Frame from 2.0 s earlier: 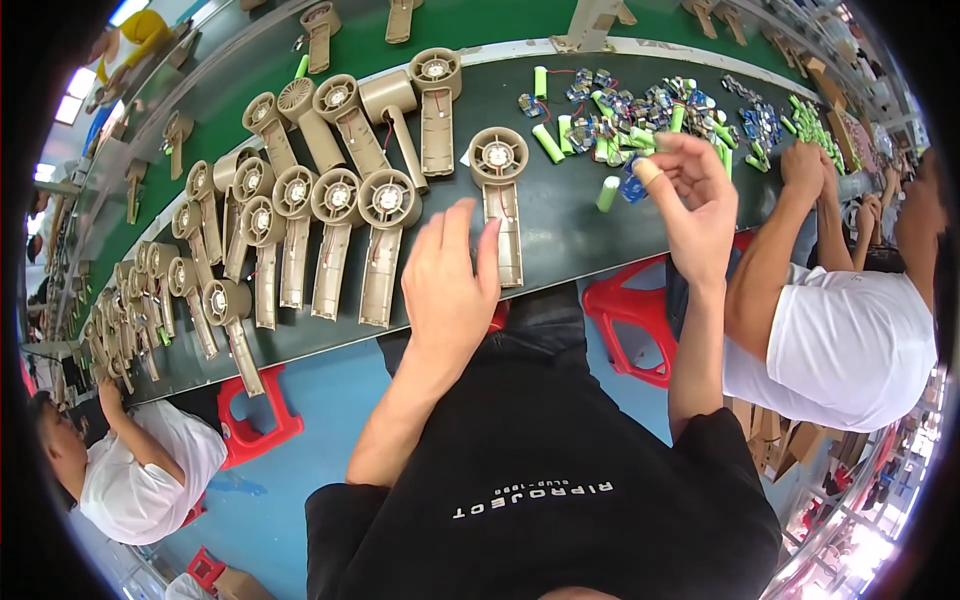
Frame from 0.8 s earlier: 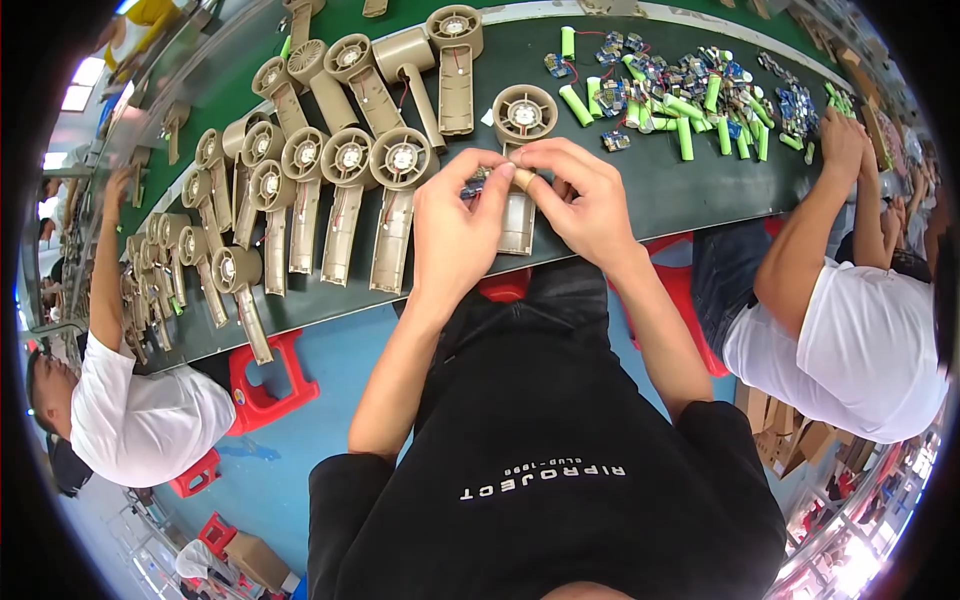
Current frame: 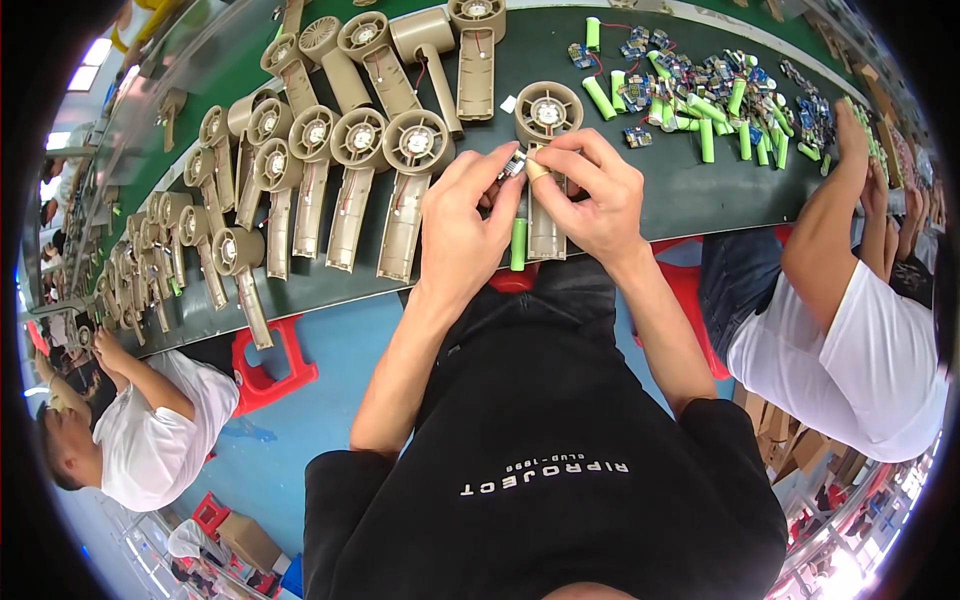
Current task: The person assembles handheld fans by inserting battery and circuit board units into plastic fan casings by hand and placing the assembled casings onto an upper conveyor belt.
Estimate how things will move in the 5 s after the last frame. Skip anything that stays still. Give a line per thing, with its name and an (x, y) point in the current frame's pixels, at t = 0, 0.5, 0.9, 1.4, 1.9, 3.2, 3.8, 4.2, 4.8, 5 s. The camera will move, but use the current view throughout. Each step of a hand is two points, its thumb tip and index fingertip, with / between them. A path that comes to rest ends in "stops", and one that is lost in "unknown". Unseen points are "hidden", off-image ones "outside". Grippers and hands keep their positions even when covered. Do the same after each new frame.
beige plastic fan casing: (547, 159) (545, 162) (543, 153) outside outside (230, 19) stops
beige plastic fan casing: hidden hidden hidden outside outside (533, 132) (533, 132) (555, 149) stops
green battery with circuit board: (516, 207) (518, 209) (519, 207) (405, 1) (303, 11) stops
green battery with circuit board: hidden hidden hidden hidden hidden (555, 116) (525, 156) stops
left hand: (516, 181)/(514, 149) (519, 183)/(521, 149) (517, 177)/(526, 148) outside outside/(319, 4) (565, 130)/(558, 80) (525, 171)/(517, 165) (515, 169)/(509, 136) (523, 178)/(524, 141) (522, 177)/(523, 141)
right hand: (537, 167)/(538, 154) (545, 166)/(543, 155) (544, 163)/(541, 152) outside outside (586, 122)/(606, 91) (550, 159)/(534, 139) (542, 163)/(539, 151) stops

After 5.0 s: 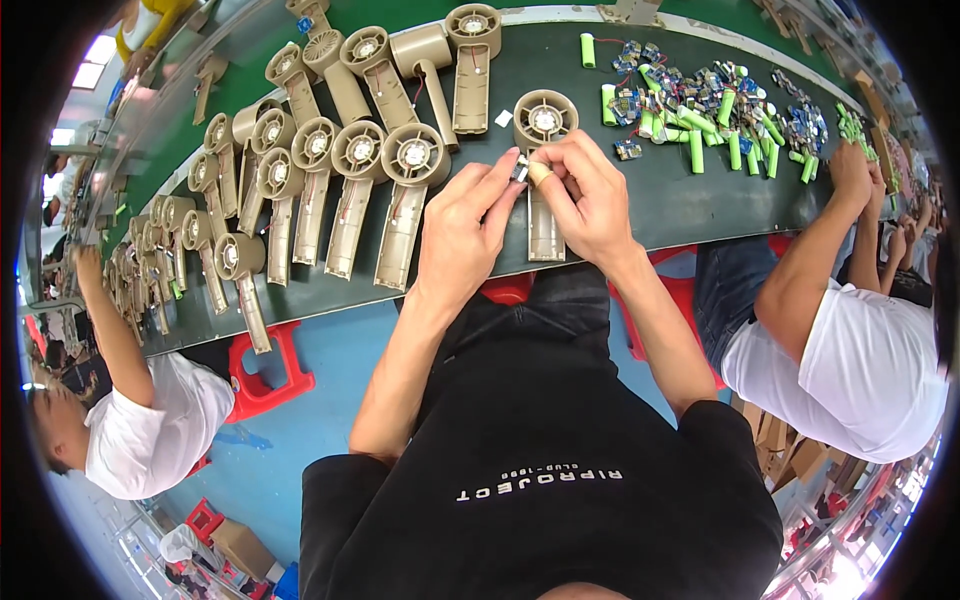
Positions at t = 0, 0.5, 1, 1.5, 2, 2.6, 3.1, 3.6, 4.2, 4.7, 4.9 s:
beige plastic fan casing: (545, 165) (538, 167) (540, 158) outside (290, 4) stops
beige plastic fan casing: hidden hidden outside outside outside (544, 156) (544, 160) (544, 160) (564, 163) stops
green battery with circuit board: (521, 171) (523, 174) (519, 168) outside outside stops
green battery with circuit board: hidden hidden hidden hidden (595, 55) (612, 51) (605, 97) (505, 175) (521, 166) (535, 170) (534, 170)
left hand: (515, 189)/(516, 155) (517, 193)/(520, 159) (524, 181)/(522, 156) outside outside/(350, 2) (534, 195)/(520, 200) (586, 125)/(565, 35) (533, 199)/(527, 183) (521, 181)/(523, 153) (528, 187)/(533, 153) (527, 186)/(531, 149)
right hand: (539, 171)/(539, 163) (543, 172)/(542, 159) (549, 188)/(569, 154) outside outside (646, 51)/(638, 28) (634, 87)/outside (568, 177)/(557, 161) (554, 171)/(552, 159) stops

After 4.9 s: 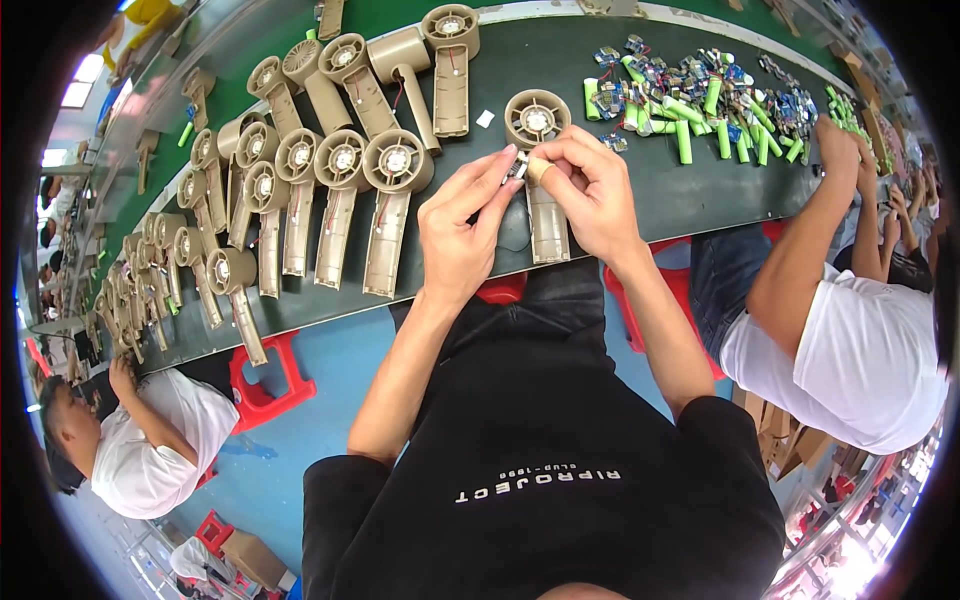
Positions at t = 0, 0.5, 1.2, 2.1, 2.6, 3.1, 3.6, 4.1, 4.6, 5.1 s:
beige plastic fan casing: (543, 165) (539, 162) (536, 154) outside (310, 14) stops
beige plastic fan casing: hidden hidden hidden outside (405, 18) (527, 142) (527, 142) (527, 142) (535, 144) (538, 146)
green battery with circuit board: (516, 169) (514, 166) (519, 159) (255, 33) stops
green battery with circuit board: hidden hidden hidden hidden (650, 24) (663, 14) (499, 161) (523, 153) (498, 150) (510, 151)
left hand: (511, 186)/(513, 149) (511, 182)/(512, 146) (517, 175)/(519, 141) (378, 1)/(371, 9) (380, 77)/(380, 95) (515, 184)/(498, 178) (508, 150)/(512, 113) (524, 168)/(516, 164) (496, 168)/(497, 141) (507, 170)/(507, 139)
right hand: (538, 169)/(535, 161) (542, 162)/(536, 150) (543, 157)/(543, 140) outside (644, 32)/(648, 21) (665, 32)/outside (550, 159)/(549, 112) (544, 155)/(531, 139) (528, 157)/(530, 147) (531, 153)/(533, 145)

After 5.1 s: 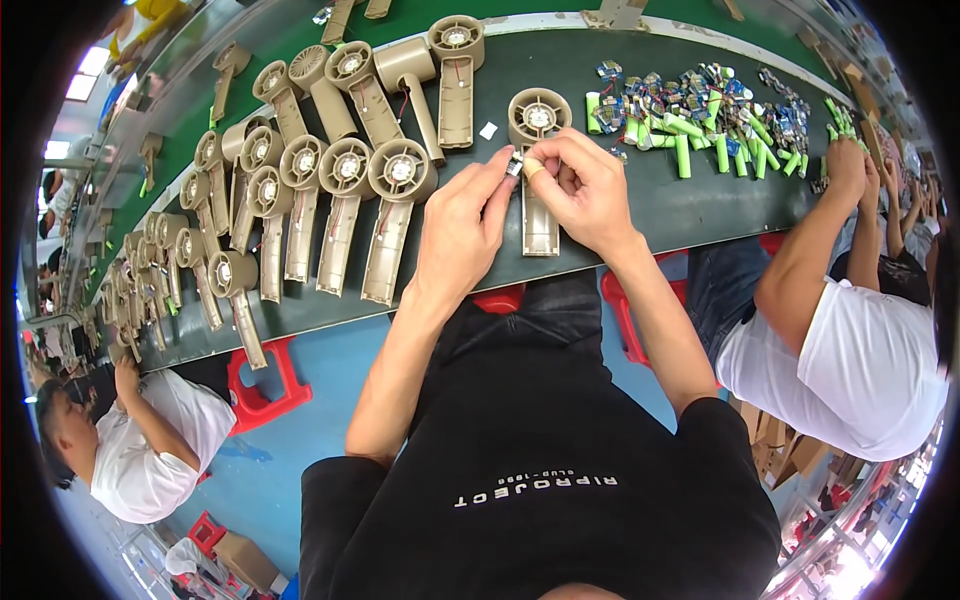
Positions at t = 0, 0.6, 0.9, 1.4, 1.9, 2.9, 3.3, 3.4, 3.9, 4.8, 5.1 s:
beige plastic fan casing: (540, 160) (533, 157) (532, 160) (525, 112) outside outside stops
beige plastic fan casing: hidden hidden hidden outside outside (522, 133) (529, 142) stops
green battery with circuit board: (513, 165) (512, 165) (519, 171) (471, 150) (308, 17) stops
green battery with circuit board: hidden hidden hidden hidden hidden (612, 88) (638, 69) (643, 82) (558, 84) (605, 153) (585, 147)
left hand: (509, 182)/(510, 152) (505, 183)/(508, 153) (505, 186)/(516, 157) (508, 120)/(517, 106) (355, 2)/(349, 1) (537, 213)/(525, 207) (536, 144)/(527, 124) (566, 110)/(565, 74) (556, 65)/(561, 64) (606, 171)/(601, 147) (587, 160)/(582, 135)
right hand: (533, 166)/(535, 158) (535, 164)/(534, 154) (536, 167)/(533, 157) (552, 137)/(577, 105) outside (631, 76)/(630, 43) (666, 62)/outside (651, 74)/outside (602, 119)/(596, 81) (617, 125)/(618, 115) (636, 99)/(633, 80)

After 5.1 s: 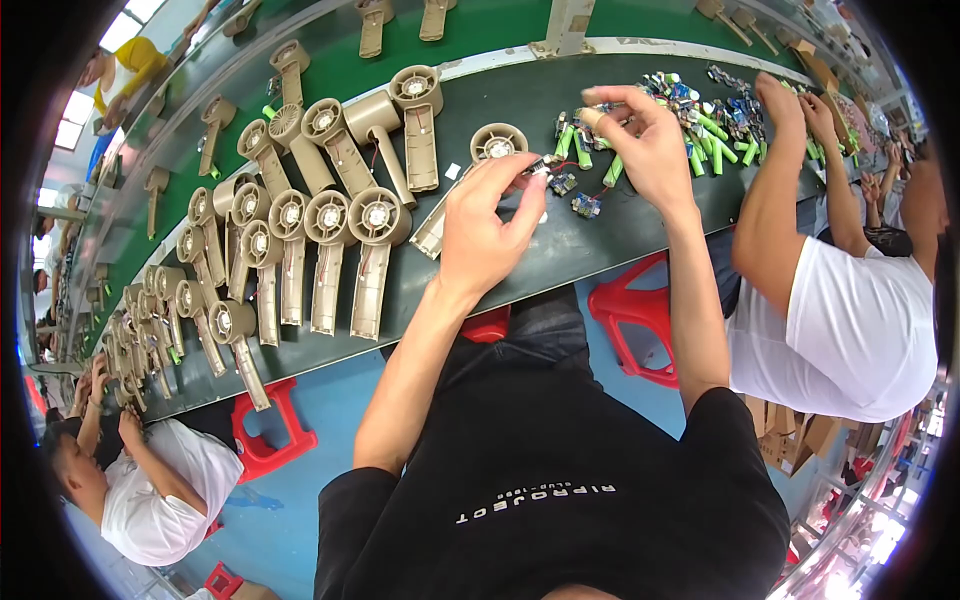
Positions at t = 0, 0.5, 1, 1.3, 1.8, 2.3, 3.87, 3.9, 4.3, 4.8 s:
beige plastic fan casing: (474, 180) (474, 180) (474, 180) (474, 180) (499, 208) (493, 210) (395, 83) (376, 56) (346, 22) (262, 82)
beige plastic fan casing: hidden hidden hidden hidden hidden hidden (256, 75) (256, 75) (244, 72) (234, 70)
green battery with circuit board: (540, 174) (480, 209) (481, 207) (475, 206) (469, 213) (480, 212) (433, 152) (423, 120) (299, 69) (299, 69)
left hand: (543, 186)/(536, 164) (451, 193)/(460, 180) (478, 218)/(464, 206) (482, 200)/(477, 188) (474, 224)/(473, 197) (481, 229)/(478, 200) (439, 114)/(462, 115) (423, 75)/(446, 81) (303, 38)/(296, 49) (227, 93)/(228, 110)
right hand: (584, 121)/(580, 103) (550, 162)/(541, 148) (502, 211)/(489, 187) (497, 204)/(487, 185) (507, 207)/(504, 199) (500, 208)/(500, 198) (504, 138)/(515, 100) (487, 97)/(497, 62) (391, 28)/(402, 13) (486, 21)/(490, 19)

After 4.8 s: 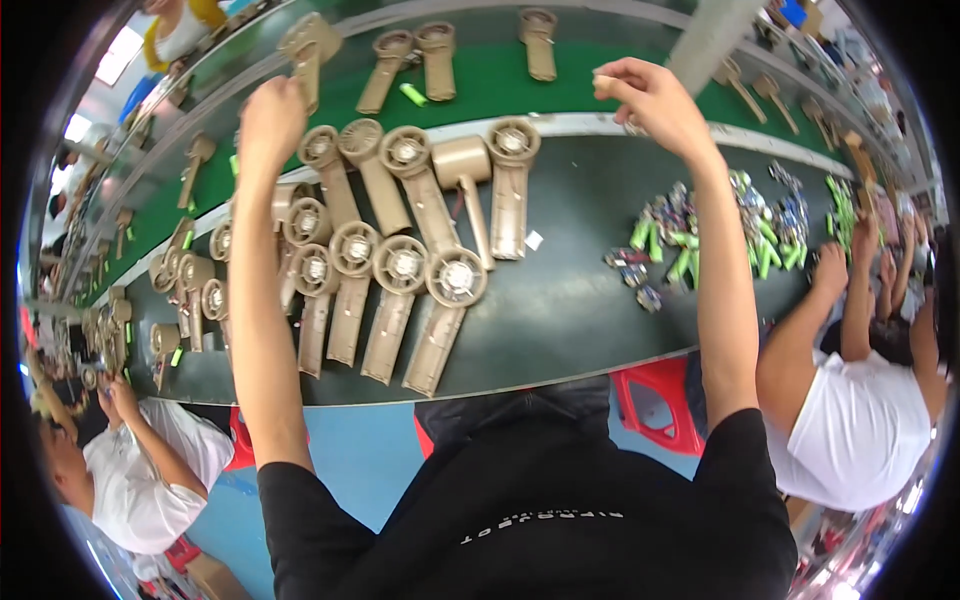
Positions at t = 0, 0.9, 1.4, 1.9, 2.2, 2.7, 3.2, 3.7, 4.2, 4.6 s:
beige plastic fan casing: (307, 57) (574, 289) (570, 295) (576, 315) stops
green battery with circuit board: hidden (638, 182) (625, 173) (673, 164) (663, 179) (602, 217) (615, 221) (621, 239) (522, 318) (533, 340)
left hand: (297, 82)/(292, 101) (540, 299)/(526, 307) (542, 301)/(528, 309) (540, 304)/(519, 310) (562, 262)/(547, 244) (617, 192)/(607, 166) (615, 190)/(605, 183) (641, 232)/(630, 228) (549, 314)/(538, 301) (539, 298)/(538, 285)
right hand: (595, 85)/(595, 80) (689, 196)/(687, 179) (627, 146)/(631, 128) (691, 154)/(717, 122) (681, 173)/(698, 145) (621, 225)/(621, 205) (662, 259)/(669, 242) (661, 282)/(664, 279) (611, 289)/(603, 276) (559, 294)/(553, 281)

